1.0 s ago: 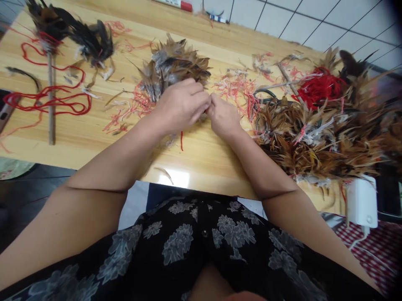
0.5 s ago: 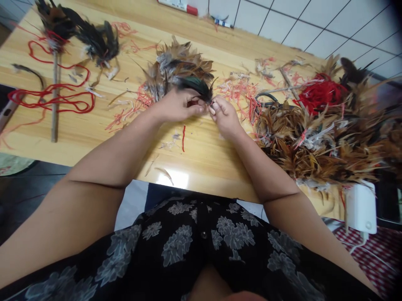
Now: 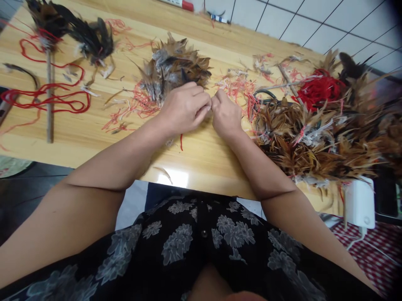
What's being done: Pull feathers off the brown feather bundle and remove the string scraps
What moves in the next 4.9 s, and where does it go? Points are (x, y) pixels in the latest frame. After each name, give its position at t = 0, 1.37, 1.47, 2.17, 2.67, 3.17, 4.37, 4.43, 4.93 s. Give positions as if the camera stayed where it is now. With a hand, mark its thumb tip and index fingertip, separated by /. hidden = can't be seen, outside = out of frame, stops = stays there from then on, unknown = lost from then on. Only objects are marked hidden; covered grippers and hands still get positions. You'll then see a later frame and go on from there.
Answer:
small black feather bunch: hidden (212, 74) (211, 75) (191, 72) (190, 71) (194, 74) (198, 72) (197, 73) (194, 73)
left hand: (206, 108)/(206, 112) (215, 104)/(205, 98) (219, 105)/(209, 98) (204, 94)/(199, 98) (204, 89)/(195, 95) (210, 88)/(195, 101) (218, 96)/(205, 99) (218, 98)/(206, 99) (214, 102)/(203, 104)

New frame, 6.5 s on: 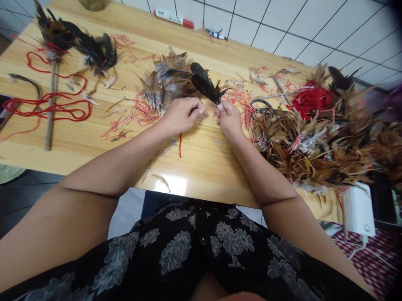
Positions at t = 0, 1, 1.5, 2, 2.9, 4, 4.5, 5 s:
small black feather bunch: hidden (214, 81) (209, 83) (203, 85) (208, 90) (207, 90) (208, 89) (208, 92)
left hand: (205, 111)/(201, 115) (205, 113)/(204, 117) (207, 116)/(205, 119) (201, 107)/(196, 108) (210, 109)/(203, 109) (207, 109)/(205, 107) (206, 108)/(206, 103) (207, 112)/(208, 111)

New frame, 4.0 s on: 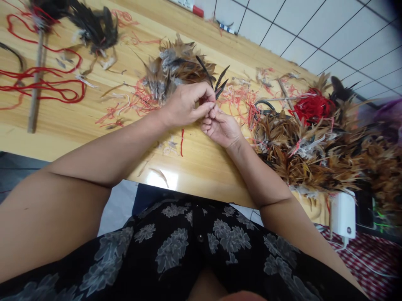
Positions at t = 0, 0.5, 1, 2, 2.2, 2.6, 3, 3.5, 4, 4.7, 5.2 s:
small black feather bunch: (215, 85) (215, 84) (215, 87) (222, 96) (221, 91) (221, 94) (214, 90) (213, 90) (213, 94) stops
left hand: (213, 105)/(211, 103) (212, 103)/(211, 98) (212, 108)/(214, 107) (215, 102)/(211, 105) (213, 103)/(210, 105) (216, 104)/(211, 104) (215, 97)/(204, 97) (210, 106)/(206, 101) (216, 107)/(209, 103) (211, 107)/(209, 105) (210, 104)/(207, 103)
right hand: (204, 108)/(212, 112) (207, 106)/(212, 113) (207, 109)/(213, 111) (201, 109)/(209, 114) (205, 105)/(209, 113) (204, 105)/(209, 115) (202, 102)/(205, 111) (203, 103)/(212, 102) (204, 103)/(211, 102) (201, 100)/(208, 106) (208, 107)/(210, 113)

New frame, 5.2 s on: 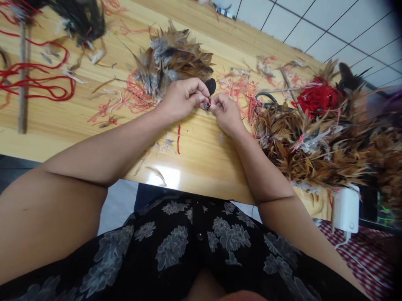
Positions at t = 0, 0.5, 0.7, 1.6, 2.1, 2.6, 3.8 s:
small black feather bunch: (210, 88) (210, 88) (219, 91) (216, 89) (218, 92) (215, 96) (216, 96)
left hand: (208, 98)/(204, 97) (210, 91)/(200, 93) (209, 92)/(199, 91) (209, 87)/(193, 94) (211, 88)/(196, 97) (214, 89)/(196, 95) (204, 95)/(197, 96)
right hand: (205, 102)/(208, 108) (211, 104)/(213, 110) (213, 107)/(214, 111) (203, 109)/(206, 111) (209, 110)/(208, 118) (209, 113)/(207, 117) (219, 114)/(213, 115)

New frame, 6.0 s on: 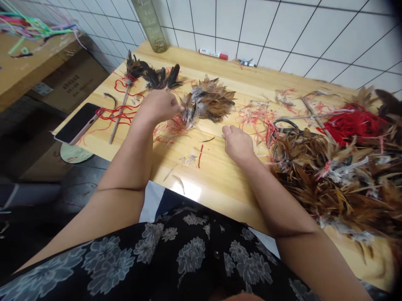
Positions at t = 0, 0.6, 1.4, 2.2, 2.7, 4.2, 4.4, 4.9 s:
brown feather with gray base: hidden (184, 92) (221, 119) (220, 119) (225, 116) stops
left hand: (181, 110)/(173, 108) (184, 100)/(177, 102) (227, 127)/(213, 127) unknown
right hand: (227, 135)/(223, 134) (228, 131)/(224, 131) (212, 128)/(217, 135) (215, 130)/(218, 137) (219, 124)/(223, 135) stops

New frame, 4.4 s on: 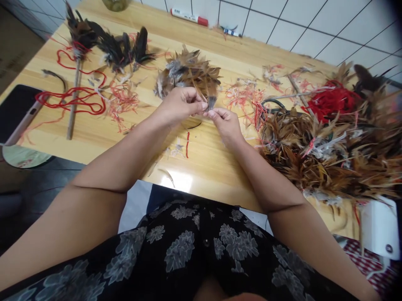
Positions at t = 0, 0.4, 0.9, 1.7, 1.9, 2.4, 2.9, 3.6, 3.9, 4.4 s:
slender brown feather: (200, 91) (198, 89) (217, 93) hidden hidden hidden hidden hidden hidden hidden
brown feather with pale base: hidden hidden hidden (166, 90) (163, 88) (183, 75) (204, 97) hidden hidden hidden
right hand: (201, 104)/(202, 118) (203, 105)/(203, 117) (202, 109)/(208, 119) (206, 104)/(212, 118) (206, 105)/(212, 118) (204, 107)/(209, 119) (197, 111)/(209, 123) (201, 117)/(206, 125) stops

